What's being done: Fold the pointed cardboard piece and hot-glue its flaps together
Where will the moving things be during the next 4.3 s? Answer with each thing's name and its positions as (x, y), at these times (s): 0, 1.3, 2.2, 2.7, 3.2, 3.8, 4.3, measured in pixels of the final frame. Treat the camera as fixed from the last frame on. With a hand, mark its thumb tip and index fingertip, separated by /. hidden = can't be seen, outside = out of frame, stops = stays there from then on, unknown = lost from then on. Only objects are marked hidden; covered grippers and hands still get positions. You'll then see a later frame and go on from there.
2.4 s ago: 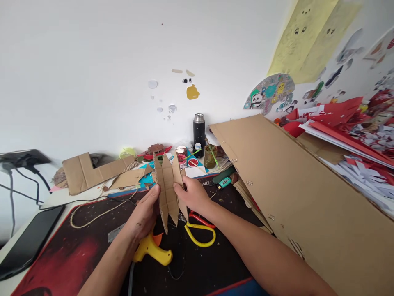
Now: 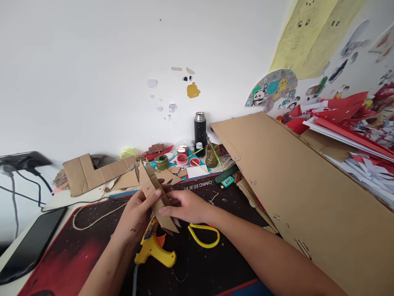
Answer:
pointed cardboard piece: (156, 197) (152, 190) (148, 194) (147, 198) (144, 200) (149, 193) (153, 192)
left hand: (163, 188)/(164, 182) (159, 186)/(162, 182) (148, 181)/(154, 177) (137, 179)/(146, 177) (134, 179)/(141, 178) (157, 185)/(159, 181) (161, 184)/(162, 182)

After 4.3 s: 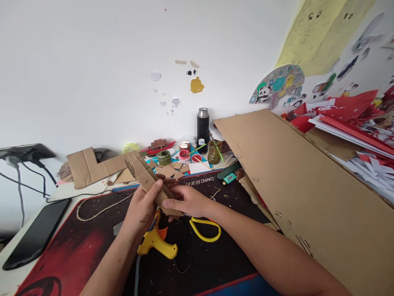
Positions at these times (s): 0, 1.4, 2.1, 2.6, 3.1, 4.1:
pointed cardboard piece: (155, 186) (149, 194) (152, 195) (152, 195) (155, 183) (158, 182)
left hand: (164, 178)/(165, 176) (140, 171)/(147, 171) (149, 173)/(150, 175) (146, 172)/(147, 174) (168, 183)/(167, 178) (172, 189)/(171, 183)
right hand: (159, 206)/(160, 202) (159, 209)/(159, 209) (159, 210)/(160, 210) (159, 208)/(160, 209) (162, 200)/(163, 201) (161, 197)/(160, 199)

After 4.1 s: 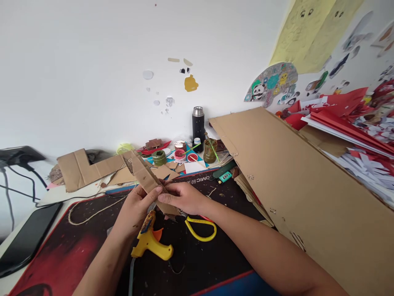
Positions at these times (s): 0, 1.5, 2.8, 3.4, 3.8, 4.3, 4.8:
pointed cardboard piece: (151, 183) (149, 174) (147, 173) (145, 176) (145, 176) (142, 183) (143, 184)
left hand: (165, 189)/(165, 184) (164, 185)/(165, 184) (158, 181)/(163, 180) (152, 179)/(157, 177) (152, 180)/(156, 177) (146, 179)/(148, 177) (141, 179)/(145, 176)
right hand: (154, 198)/(154, 200) (153, 200)/(159, 198) (153, 197)/(159, 198) (151, 203)/(159, 203) (151, 205)/(158, 206) (149, 213)/(158, 209) (149, 213)/(160, 211)

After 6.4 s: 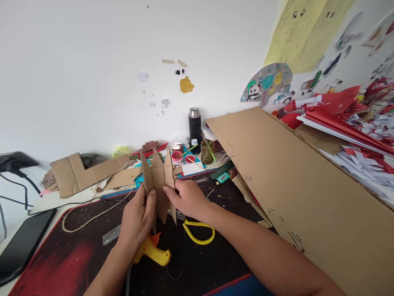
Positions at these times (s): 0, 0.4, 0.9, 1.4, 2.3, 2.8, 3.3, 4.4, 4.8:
pointed cardboard piece: (159, 184) (163, 182) (172, 178) (171, 182) (176, 197) (179, 201) stops
left hand: (154, 190)/(153, 196) (160, 197)/(160, 190) (166, 202)/(172, 180) (163, 198)/(163, 183) (180, 205)/(185, 189) (183, 207)/(187, 193) (184, 209)/(185, 192) (186, 210)/(188, 201) (186, 209)/(186, 203)
right hand: (162, 188)/(172, 196) (166, 186)/(173, 193) (170, 182)/(172, 186) (167, 184)/(169, 189) (176, 167)/(166, 179) (183, 162)/(171, 175) (178, 163)/(174, 178) (182, 160)/(174, 180) (185, 159)/(172, 181)

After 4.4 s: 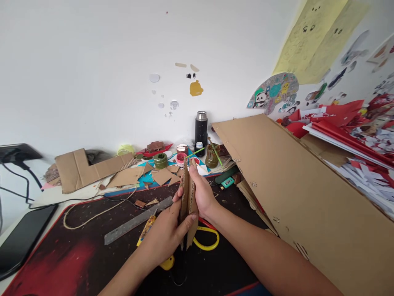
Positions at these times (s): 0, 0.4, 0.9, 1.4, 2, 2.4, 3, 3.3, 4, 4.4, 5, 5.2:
pointed cardboard piece: (188, 202) (187, 202) (185, 202) (186, 204) (181, 200) (185, 201) (180, 199) (183, 201) (182, 200) (170, 191) (180, 197) (177, 200)
left hand: (192, 213)/(194, 204) (192, 212)/(191, 206) (194, 209)/(188, 194) (190, 208)/(189, 198) (189, 203)/(187, 195) (190, 204)/(193, 197) (190, 203)/(187, 194) (190, 204)/(189, 194) (189, 204)/(188, 193) (175, 192)/(172, 188) (175, 189)/(173, 180) (178, 192)/(176, 184)
right hand: (191, 163)/(181, 182) (194, 162)/(179, 183) (193, 167)/(175, 188) (184, 168)/(178, 186) (192, 166)/(171, 184) (186, 167)/(173, 186) (192, 165)/(170, 182) (190, 166)/(170, 184) (193, 164)/(170, 189) (192, 165)/(171, 173) (180, 173)/(175, 183) (174, 179)/(168, 187)

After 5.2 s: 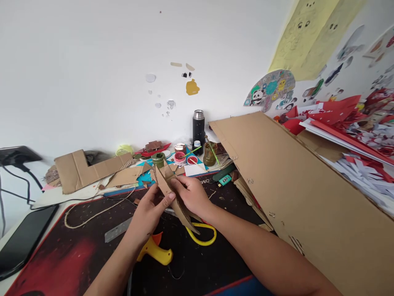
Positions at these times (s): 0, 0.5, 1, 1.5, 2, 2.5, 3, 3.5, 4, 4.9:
pointed cardboard piece: (174, 197) (169, 200) (149, 187) (145, 193) (148, 188) (143, 191) (147, 183) (147, 186) (146, 185) (141, 190)
left hand: (175, 190)/(174, 183) (169, 191)/(168, 182) (148, 180)/(148, 177) (144, 179)/(142, 176) (151, 181)/(151, 178) (149, 179)/(148, 180) (159, 183)/(155, 180) (162, 186)/(158, 181) (151, 184)/(152, 181) unknown
right hand: (171, 178)/(166, 186) (165, 183)/(157, 191) (152, 212)/(153, 193) (150, 216)/(153, 201) (152, 210)/(154, 196) (153, 206)/(155, 208) (154, 205)/(161, 197) (154, 203)/(159, 199) (152, 207)/(163, 199) (153, 213)/(164, 205)

